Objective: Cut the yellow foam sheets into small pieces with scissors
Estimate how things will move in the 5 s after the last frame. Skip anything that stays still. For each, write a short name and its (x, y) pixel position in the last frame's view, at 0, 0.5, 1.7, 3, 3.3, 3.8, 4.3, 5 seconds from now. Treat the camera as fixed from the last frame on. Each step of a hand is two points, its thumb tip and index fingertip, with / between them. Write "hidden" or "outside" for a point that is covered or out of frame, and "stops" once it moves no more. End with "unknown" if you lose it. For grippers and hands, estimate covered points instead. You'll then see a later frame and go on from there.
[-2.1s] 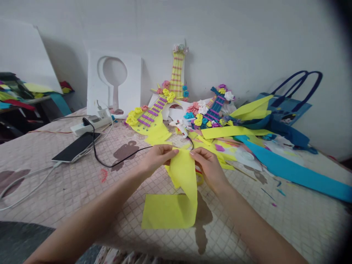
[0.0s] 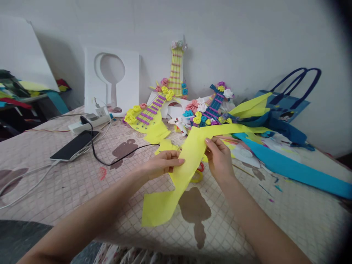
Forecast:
long yellow foam strip: (182, 176) (180, 189) (177, 182) (181, 182) (180, 183) (179, 183) (178, 186) (179, 186)
left hand: (186, 162)/(190, 160) (191, 167)/(191, 150) (176, 148)/(178, 146) (180, 156)/(178, 149) (179, 156)/(177, 148) (176, 154)/(178, 147) (176, 151)/(177, 150) (177, 151)/(176, 151)
right hand: (206, 140)/(209, 146) (203, 147)/(205, 153) (186, 153)/(188, 147) (192, 150)/(191, 149) (188, 154)/(189, 149) (190, 152)/(190, 149) (191, 151)/(190, 151) (190, 151)/(191, 152)

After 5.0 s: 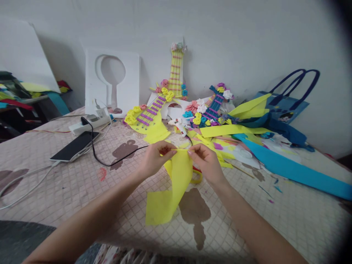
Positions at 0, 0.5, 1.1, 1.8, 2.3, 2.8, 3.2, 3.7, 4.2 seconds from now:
long yellow foam strip: (178, 186) (179, 187) (176, 189) (177, 187) (177, 187) (173, 173) (174, 170) stops
left hand: (176, 152)/(176, 152) (180, 155)/(180, 154) (180, 157)/(179, 161) (176, 146)/(179, 156) (179, 153)/(178, 160) (172, 145)/(172, 147) stops
right hand: (190, 151)/(190, 153) (188, 154)/(189, 155) (183, 157)/(185, 155) (186, 155)/(186, 157) (188, 153)/(188, 155) (181, 159)/(184, 152) (182, 158)/(184, 151) (183, 157)/(181, 152) (183, 157)/(178, 152)

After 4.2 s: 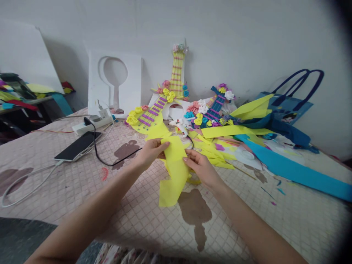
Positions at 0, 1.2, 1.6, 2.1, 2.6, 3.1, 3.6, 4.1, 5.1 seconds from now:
long yellow foam strip: (177, 169) (179, 169) (182, 165) (182, 165) (180, 167) (180, 167) (180, 167) (178, 169) (176, 170)
left hand: (173, 143)/(172, 147) (167, 137)/(173, 146) (171, 147)/(176, 146) (172, 145)/(176, 147) (173, 147)/(177, 148) (173, 148)/(177, 149) (169, 139)/(177, 146) (174, 147)/(175, 147) (169, 139)/(172, 147)
right hand: (184, 158)/(180, 152) (184, 157)/(183, 157) (186, 155)/(183, 153) (186, 155)/(182, 153) (184, 156)/(183, 155) (185, 156)/(183, 156) (185, 156)/(185, 157) (183, 158)/(184, 161) (182, 159)/(183, 163)

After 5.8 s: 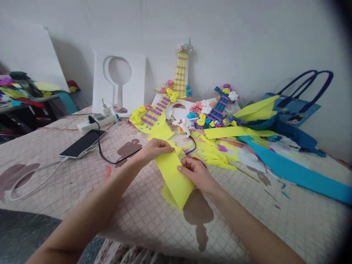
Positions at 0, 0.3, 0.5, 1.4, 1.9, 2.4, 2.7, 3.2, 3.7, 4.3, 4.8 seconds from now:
long yellow foam strip: (175, 177) (176, 173) (179, 169) (182, 162) (184, 160) (182, 161) (183, 161) (184, 169) (183, 169) (182, 167) (181, 167)
left hand: (176, 149)/(173, 154) (173, 141)/(175, 149) (174, 142)/(176, 148) (181, 158)/(179, 159) (181, 157)/(177, 157) (182, 155)/(179, 157) (182, 156)/(180, 157) (179, 156)/(181, 154) (179, 155)/(182, 154) (186, 155)/(186, 157) (184, 156)/(185, 156)
right hand: (178, 167)/(181, 170) (181, 164)/(183, 167) (185, 159)/(186, 163) (188, 158)/(189, 155) (189, 157)/(188, 151) (189, 158)/(189, 154) (189, 158)/(189, 153) (191, 157)/(192, 154) (192, 154)/(192, 154) (191, 155)/(193, 150) (193, 153)/(193, 154)

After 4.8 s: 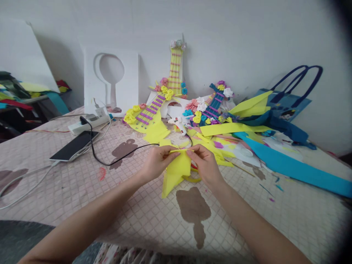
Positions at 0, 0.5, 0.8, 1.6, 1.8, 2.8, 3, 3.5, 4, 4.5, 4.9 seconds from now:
long yellow foam strip: (177, 166) (177, 169) (179, 166) (181, 163) (181, 162) (183, 158) (180, 159) (179, 155) (180, 155) (180, 158) (179, 160)
left hand: (180, 154)/(181, 155) (180, 154)/(180, 156) (178, 152)/(179, 154) (177, 148)/(177, 155) (179, 150)/(177, 156) (176, 148)/(174, 143) (175, 148)/(172, 145) (175, 149)/(173, 148) (176, 155)/(176, 150) (176, 152)/(175, 150) (176, 152)/(174, 153)
right hand: (188, 152)/(189, 153) (185, 155)/(185, 156) (188, 153)/(188, 153) (190, 150)/(191, 154) (191, 148)/(193, 153) (188, 152)/(192, 142) (187, 153)/(190, 143) (185, 156)/(186, 150) (187, 154)/(187, 149) (188, 152)/(187, 151) (188, 152)/(187, 155)

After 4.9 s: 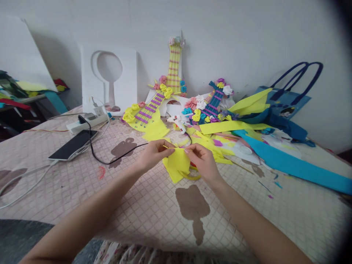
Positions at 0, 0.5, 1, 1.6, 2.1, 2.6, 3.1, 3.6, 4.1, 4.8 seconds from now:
long yellow foam strip: (178, 158) (176, 168) (177, 167) (179, 158) (175, 151) (173, 167) (172, 167) (175, 158) (175, 159) (163, 135)
left hand: (175, 150)/(174, 151) (179, 154)/(177, 156) (176, 152)/(179, 154) (179, 156)/(177, 158) (174, 150)/(171, 153) (177, 154)/(174, 158) (175, 152)/(172, 158) (175, 162)/(173, 159) (173, 160)/(172, 158) (164, 140)/(165, 139)
right hand: (187, 151)/(187, 153) (183, 155)/(182, 157) (184, 151)/(183, 154) (187, 149)/(186, 151) (178, 162)/(178, 158) (181, 156)/(184, 160) (180, 157)/(181, 160) (183, 153)/(185, 157) (182, 155)/(182, 156) (185, 164)/(188, 158)

